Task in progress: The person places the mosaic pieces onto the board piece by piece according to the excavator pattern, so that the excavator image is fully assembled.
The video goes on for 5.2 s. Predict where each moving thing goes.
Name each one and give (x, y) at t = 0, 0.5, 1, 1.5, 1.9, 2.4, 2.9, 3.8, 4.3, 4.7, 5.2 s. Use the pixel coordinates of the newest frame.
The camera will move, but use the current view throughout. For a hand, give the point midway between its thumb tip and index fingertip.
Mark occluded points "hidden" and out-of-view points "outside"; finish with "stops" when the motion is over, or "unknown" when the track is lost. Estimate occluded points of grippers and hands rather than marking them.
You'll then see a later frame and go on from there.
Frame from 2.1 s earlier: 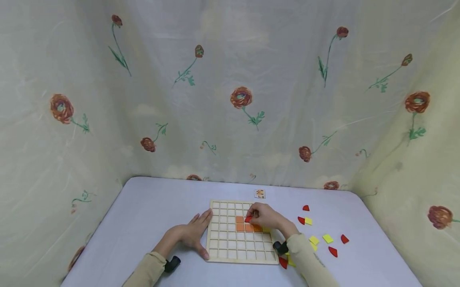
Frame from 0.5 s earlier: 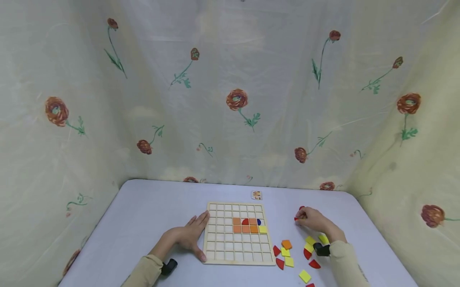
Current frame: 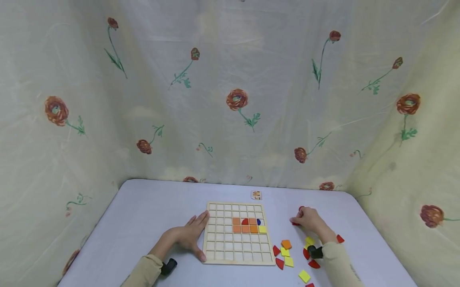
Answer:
red quarter-circle tile: (295, 222) (295, 221) (288, 222) (245, 233) (237, 237) stops
yellow square tile: (306, 223) (306, 223) (306, 223) (306, 223) (306, 223) (306, 223) (306, 223) (306, 224) (274, 229) (249, 237) (245, 237)
right hand: (295, 215) (295, 218) (289, 218) (250, 228) (243, 231) (243, 230) (290, 215) (305, 220) (275, 224) (253, 232) (250, 232)

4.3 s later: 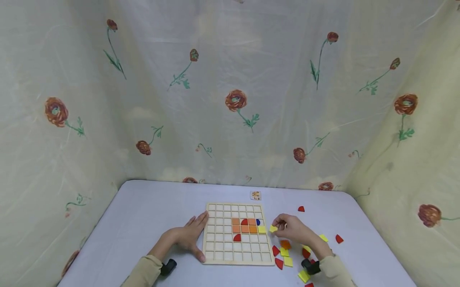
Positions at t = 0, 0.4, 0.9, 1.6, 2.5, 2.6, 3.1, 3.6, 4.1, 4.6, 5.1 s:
yellow square tile: (273, 229) (248, 237) stops
yellow square tile: (323, 238) (323, 238) (323, 238) hidden (323, 237) (322, 237) (295, 233) (257, 238) stops
right hand: (275, 224) (252, 232) (249, 232) (288, 229) (323, 234) (322, 233) (295, 229) (261, 233) (257, 232) (281, 212) (301, 207)

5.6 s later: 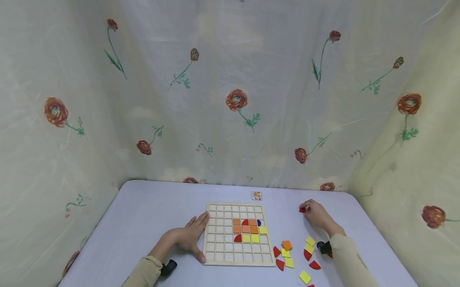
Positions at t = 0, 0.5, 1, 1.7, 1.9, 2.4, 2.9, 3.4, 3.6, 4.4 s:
red quarter-circle tile: (303, 210) (304, 214) (294, 217) (264, 237) stops
right hand: (302, 207) (302, 211) (292, 215) (265, 233) (264, 232) (267, 230) (312, 228) (333, 232) (328, 232) (323, 232)

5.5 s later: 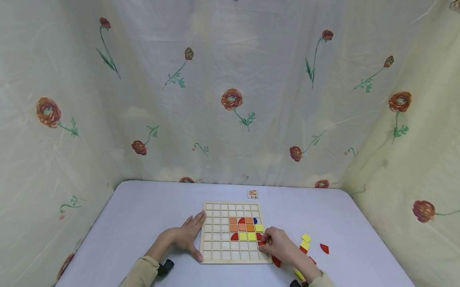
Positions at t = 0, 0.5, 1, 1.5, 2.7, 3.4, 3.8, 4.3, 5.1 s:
yellow square tile: (306, 238) (306, 238) (306, 238) (305, 236) (253, 244) stops
yellow square tile: (305, 245) (305, 245) (305, 245) (305, 245) (305, 245) (305, 246) (305, 247) (304, 244) (265, 241)
right hand: (263, 238) (266, 237) (303, 231) (304, 232) (254, 238) (272, 239) (300, 241) (300, 238) (265, 236)

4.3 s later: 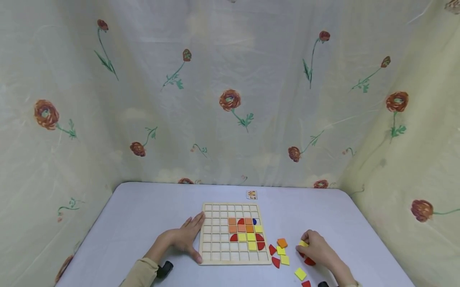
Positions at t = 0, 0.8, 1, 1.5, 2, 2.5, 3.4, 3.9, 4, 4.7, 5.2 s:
yellow square tile: (303, 244) (265, 242) (250, 245) (243, 246) stops
red quarter-circle tile: (324, 249) (324, 249) (324, 249) (324, 249) (324, 249) (324, 247) (291, 238) (241, 243) (237, 243) stops
right hand: (300, 238) (264, 237) (251, 240) (245, 240) (262, 234) (316, 239) (290, 234) (244, 238) (240, 239) (237, 239) (245, 235)

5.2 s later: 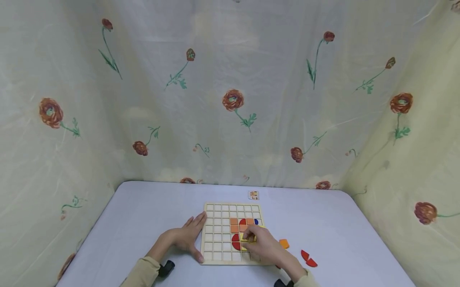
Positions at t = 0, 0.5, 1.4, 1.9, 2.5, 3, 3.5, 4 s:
red quarter-circle tile: (305, 255) (305, 255) (303, 251) (302, 249) (268, 223) (236, 215) stops
right hand: (247, 235) (296, 239) (301, 239) (303, 242) (270, 219) (241, 211) stops

